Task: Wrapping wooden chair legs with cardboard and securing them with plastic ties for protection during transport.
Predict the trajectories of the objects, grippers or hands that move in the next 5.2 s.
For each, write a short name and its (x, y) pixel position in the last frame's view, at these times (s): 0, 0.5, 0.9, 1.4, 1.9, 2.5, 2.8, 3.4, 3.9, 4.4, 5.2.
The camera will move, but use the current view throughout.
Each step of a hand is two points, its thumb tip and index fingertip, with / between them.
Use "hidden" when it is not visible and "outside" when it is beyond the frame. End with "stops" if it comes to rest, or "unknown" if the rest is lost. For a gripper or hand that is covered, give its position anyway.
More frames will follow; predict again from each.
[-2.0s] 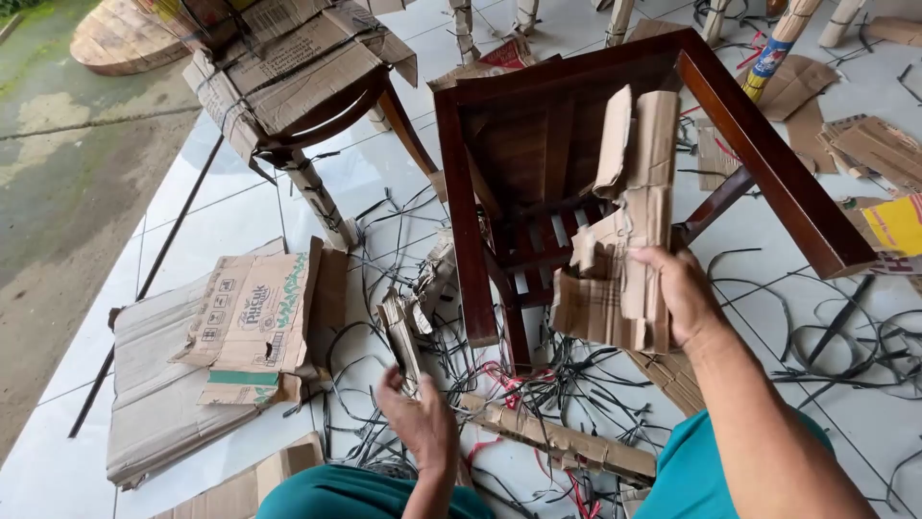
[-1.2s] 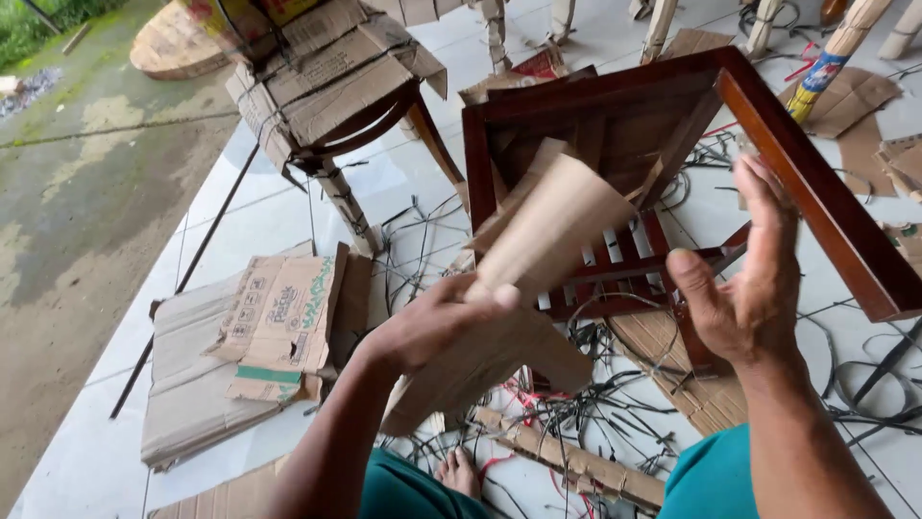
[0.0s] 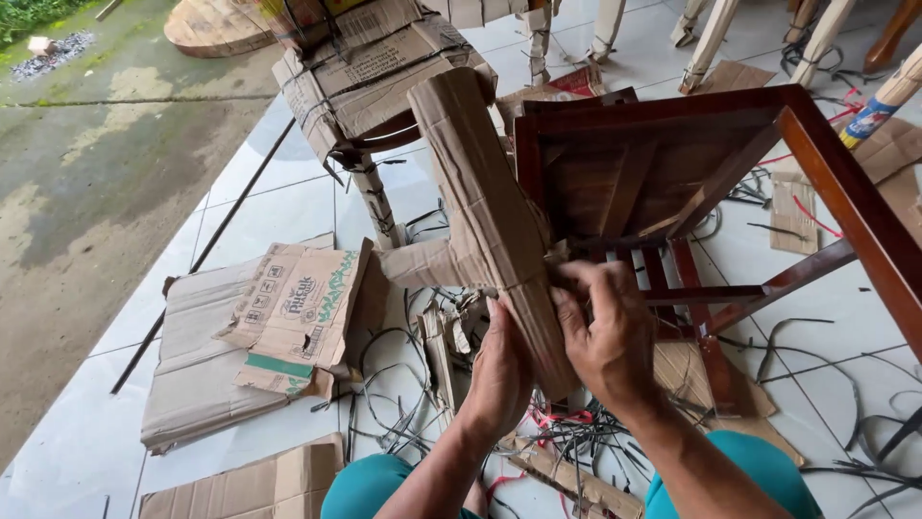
creased brown cardboard sheet with side flap: (490, 238) (518, 246) (532, 238) (531, 260) (544, 272) stops
left hand: (491, 301)/(535, 283) (520, 306)/(534, 274) (503, 275)/(472, 264) (520, 269)/(498, 253) (566, 311)/(537, 312) (579, 316)/(558, 316) (568, 319)/(560, 322) (571, 317)/(564, 320) (564, 315)/(561, 325) (554, 317)/(561, 318) (558, 311)/(569, 319)
right hand: (555, 289)/(559, 266) (558, 318)/(531, 299) (561, 280)/(567, 267) (545, 282)/(554, 278) (581, 320)/(588, 315) (565, 339)/(560, 337) (563, 341)/(576, 339) (553, 342)/(559, 318) (552, 342)/(555, 327) (552, 341)/(562, 324) (561, 270)/(540, 279)

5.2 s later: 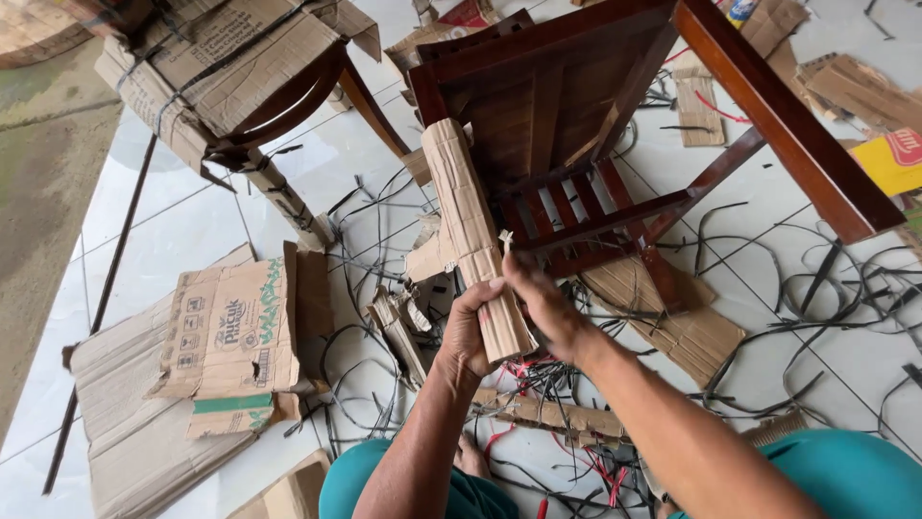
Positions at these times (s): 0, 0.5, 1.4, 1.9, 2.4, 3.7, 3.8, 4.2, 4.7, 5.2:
long folded cardboard sleeve: (547, 414) (547, 414) (547, 414) (547, 414) (547, 414) (547, 414) (547, 414) (547, 414) (581, 414) (583, 466)
curved torn corrugated cardboard strip: (764, 432) (764, 432) (764, 432) (764, 432) (764, 432) (764, 432) (764, 432) (764, 432) (764, 432) (672, 394)
black plastic strap scrap: hidden hidden hidden hidden hidden (694, 314) (871, 325) hidden hidden hidden
left hand: (496, 282)/(509, 285) (465, 249)/(508, 275) (508, 279)/(499, 281) (500, 275)/(508, 279) (504, 281)/(508, 285) (507, 276)/(492, 266) (511, 270)/(494, 262) (515, 264)/(492, 261) (532, 265)/(501, 261) (534, 274)/(499, 271)
right hand: (487, 246)/(470, 255) (448, 260)/(468, 276) (537, 307)/(522, 274) (494, 311)/(501, 310) (477, 346)/(533, 291) (770, 307)/(755, 303) (907, 308)/(894, 325) (868, 389)/(848, 375) (527, 440)/(524, 420) (620, 390)/(605, 396)

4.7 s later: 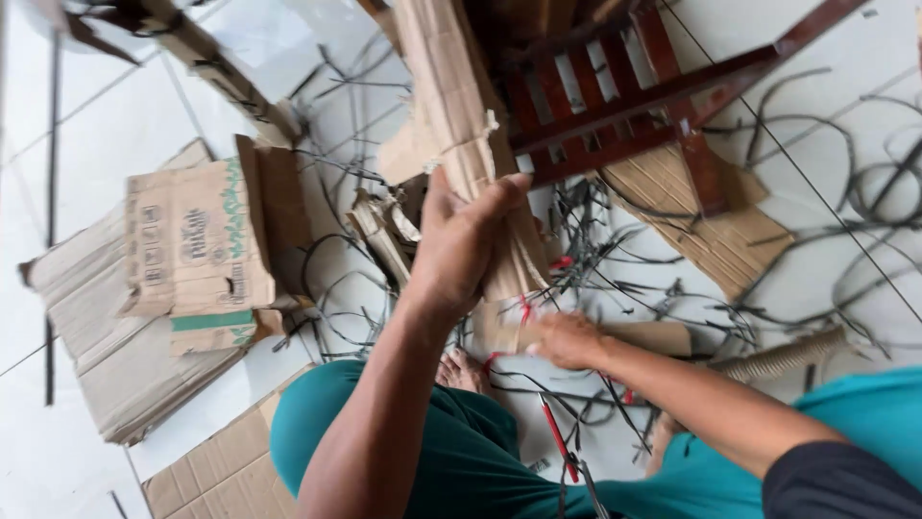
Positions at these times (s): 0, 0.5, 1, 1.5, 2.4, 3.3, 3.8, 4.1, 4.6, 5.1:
creased brown cardboard sheet with side flap: (464, 130) (472, 139) (478, 136) (483, 95) (474, 108) (460, 134) (455, 125) (451, 128) (455, 128) (458, 123)
long folded cardboard sleeve: (594, 334) (580, 379) stops
curved torn corrugated cardboard strip: (764, 362) (700, 312) (695, 332) stops
black plastic tie strip: hidden hidden hidden (567, 309) (697, 214) (540, 194) (620, 161) (679, 143) (523, 200) (487, 219)
left hand: (538, 173)/(498, 167) (541, 187)/(493, 181) (532, 185)/(493, 174) (524, 164)/(506, 168) (516, 172)/(495, 156) (520, 180)/(506, 189) (505, 183)/(499, 210) (502, 185)/(494, 212) (526, 189)/(499, 205) (454, 241)/(443, 207)
right hand: (534, 351)/(531, 331) (636, 298)/(619, 304) (648, 303)/(651, 281) (574, 346)/(562, 321) (730, 219)/(722, 211) (557, 191)/(552, 199) (750, 131)/(736, 133) (862, 106)/(846, 113) (545, 195)/(534, 197) (502, 217)/(501, 181)

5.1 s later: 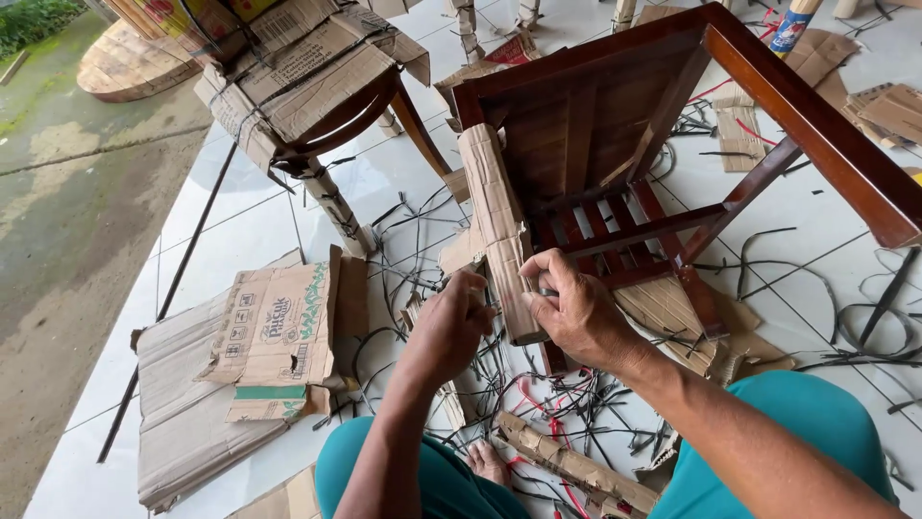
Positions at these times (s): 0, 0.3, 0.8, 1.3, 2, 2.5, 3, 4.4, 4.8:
black plastic tie strip: (516, 298) (515, 301) (523, 281) (514, 256) (510, 258) (506, 302) (511, 297) (520, 283) (522, 281)
left hand: (490, 311)/(484, 287) (496, 319)/(492, 335) (531, 298)/(530, 289) (548, 292)/(534, 292) (534, 272)/(527, 286) (525, 271)/(519, 287) (515, 270)/(515, 290) (518, 283)/(509, 277) (514, 285)/(525, 284)
right hand: (527, 298)/(527, 272) (528, 297)/(522, 277) (540, 277)/(527, 251) (518, 254)/(502, 250) (553, 202)/(527, 190) (532, 290)/(533, 287) (521, 259)/(534, 302) (529, 284)/(533, 280) (532, 279)/(536, 279)

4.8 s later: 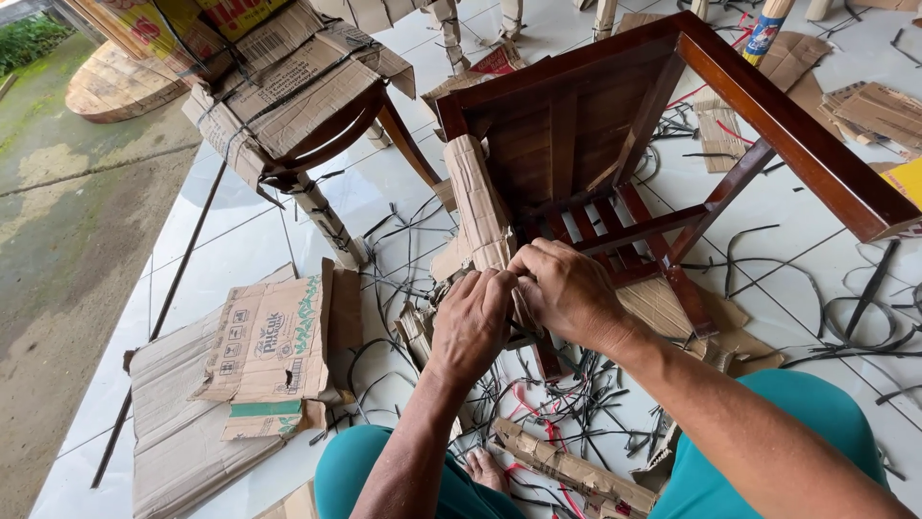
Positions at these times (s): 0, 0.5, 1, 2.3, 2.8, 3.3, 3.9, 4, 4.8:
black plastic tie strip: (510, 283) (508, 280) (505, 283) (492, 282) (497, 293) (503, 292) (498, 293) (497, 287) (484, 283)
left hand: (502, 287)/(513, 285) (493, 300)/(507, 260) (499, 289)/(501, 276) (472, 260)/(484, 270) (492, 293)/(482, 303) (500, 294)/(488, 309) (496, 299)/(493, 314) (503, 292)/(504, 310) (467, 260)/(479, 291)
right hand: (520, 280)/(524, 280) (508, 285)/(515, 286) (507, 277)/(507, 279) (518, 256)/(518, 274) (495, 256)/(502, 280) (519, 282)/(520, 281) (502, 276)/(511, 307) (492, 254)/(498, 288) (495, 252)/(507, 282)

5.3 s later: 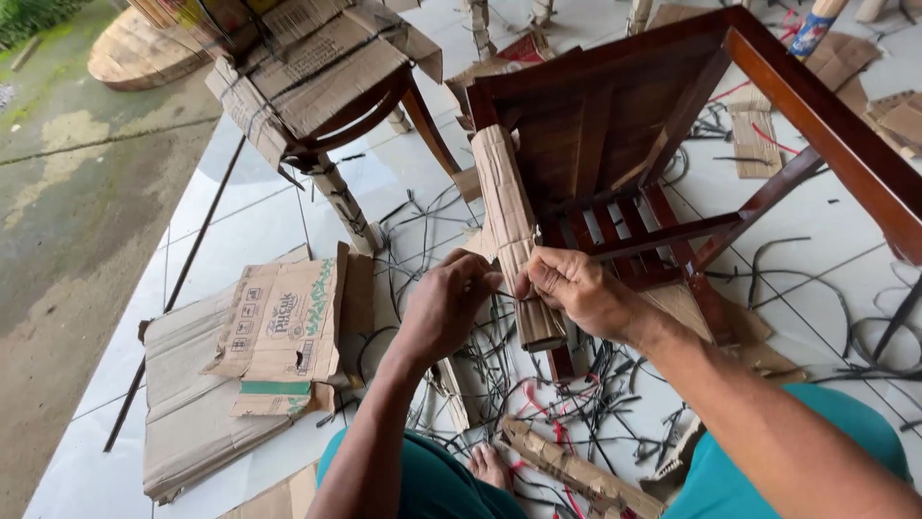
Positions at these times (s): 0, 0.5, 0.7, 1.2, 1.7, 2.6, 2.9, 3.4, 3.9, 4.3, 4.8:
black plastic tie strip: (516, 291) (529, 261) (532, 269) (541, 266) (533, 260) (538, 281) (580, 266) (540, 282) (539, 282) (530, 288) (538, 291)
left hand: (502, 275)/(480, 296) (510, 273)/(511, 267) (539, 304)/(534, 284) (534, 290)/(533, 288) (541, 295)/(545, 292) (538, 287)/(545, 291) (537, 286)/(543, 292) (542, 284)/(549, 288) (533, 298)/(526, 272) (530, 302)/(506, 264) (534, 299)/(538, 296)
right hand: (524, 261)/(528, 299) (542, 246)/(544, 275) (549, 238)/(557, 270) (565, 233)/(568, 265) (540, 243)/(547, 276) (558, 287)/(550, 266) (662, 240)/(663, 239) (544, 295)/(542, 264) (544, 280)/(547, 268) (546, 294)/(541, 287) (544, 276)/(539, 296)

